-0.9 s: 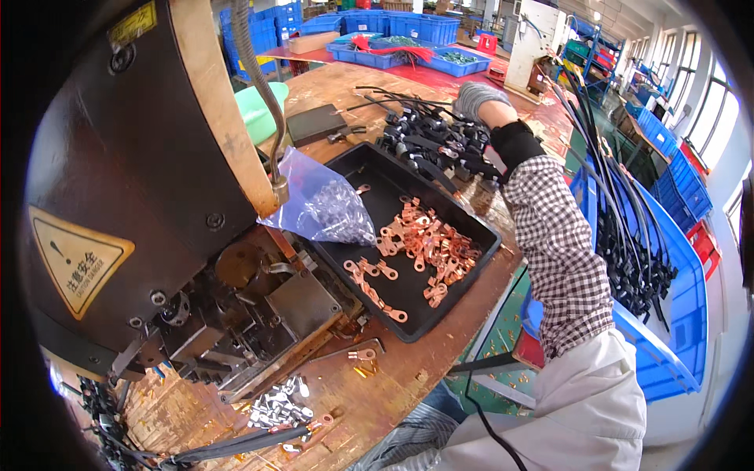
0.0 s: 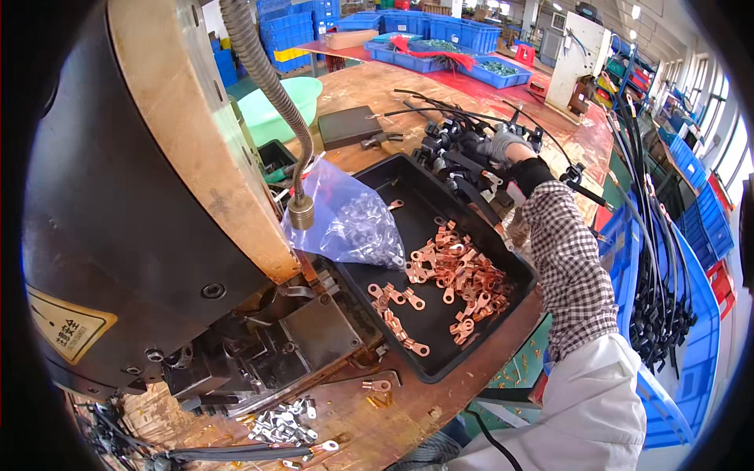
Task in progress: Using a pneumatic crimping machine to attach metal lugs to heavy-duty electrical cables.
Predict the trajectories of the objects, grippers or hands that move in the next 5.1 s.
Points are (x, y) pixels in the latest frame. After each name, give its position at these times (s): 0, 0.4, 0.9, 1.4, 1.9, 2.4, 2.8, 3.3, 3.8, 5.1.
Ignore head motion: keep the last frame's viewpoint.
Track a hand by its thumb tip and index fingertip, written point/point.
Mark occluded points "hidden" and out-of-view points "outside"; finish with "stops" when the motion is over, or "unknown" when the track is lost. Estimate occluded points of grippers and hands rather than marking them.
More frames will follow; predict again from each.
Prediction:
metal solenoid with black cables and copper lug: hidden hidden (469, 152) (458, 86) (546, 38) outside outside outside hidden (143, 439)
metal solenoid with black cables: hidden hidden (462, 145) (446, 72) (501, 16) (597, 431) outside outside hidden (141, 409)
left hand: outside/(164, 464) outside outside/(164, 467) outside outside/(377, 453) unknown
right hand: (481, 145)/(491, 135) (470, 128)/(492, 135) (466, 150)/(472, 150) (474, 67)/(479, 75) outside/(598, 8) outside outside outside unknown

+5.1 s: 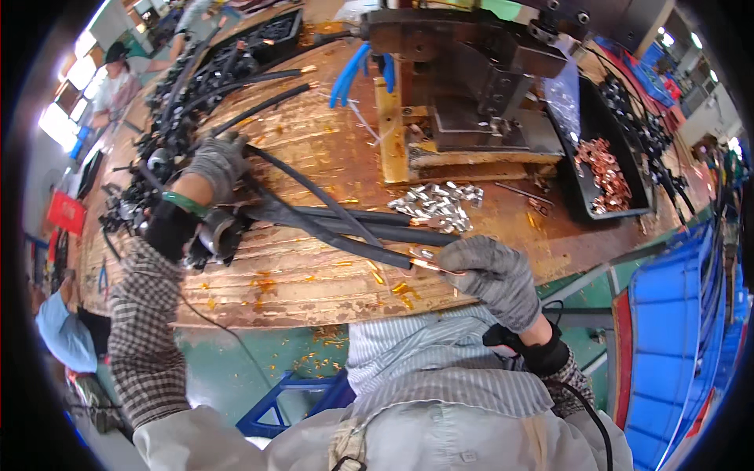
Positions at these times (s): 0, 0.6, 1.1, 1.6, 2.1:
metal solenoid with black cables and copper lug: (224, 171) (212, 175) (207, 159) (180, 200) (282, 262)
left hand: (242, 185)/(249, 161) (230, 192)/(226, 147) (203, 181)/(210, 131) (164, 222)/(169, 138) (217, 221)/(219, 204)
right hand: (453, 283)/(447, 264) (455, 271)/(452, 254) (487, 262)/(490, 245) (573, 197)/(556, 191) (575, 222)/(580, 207)

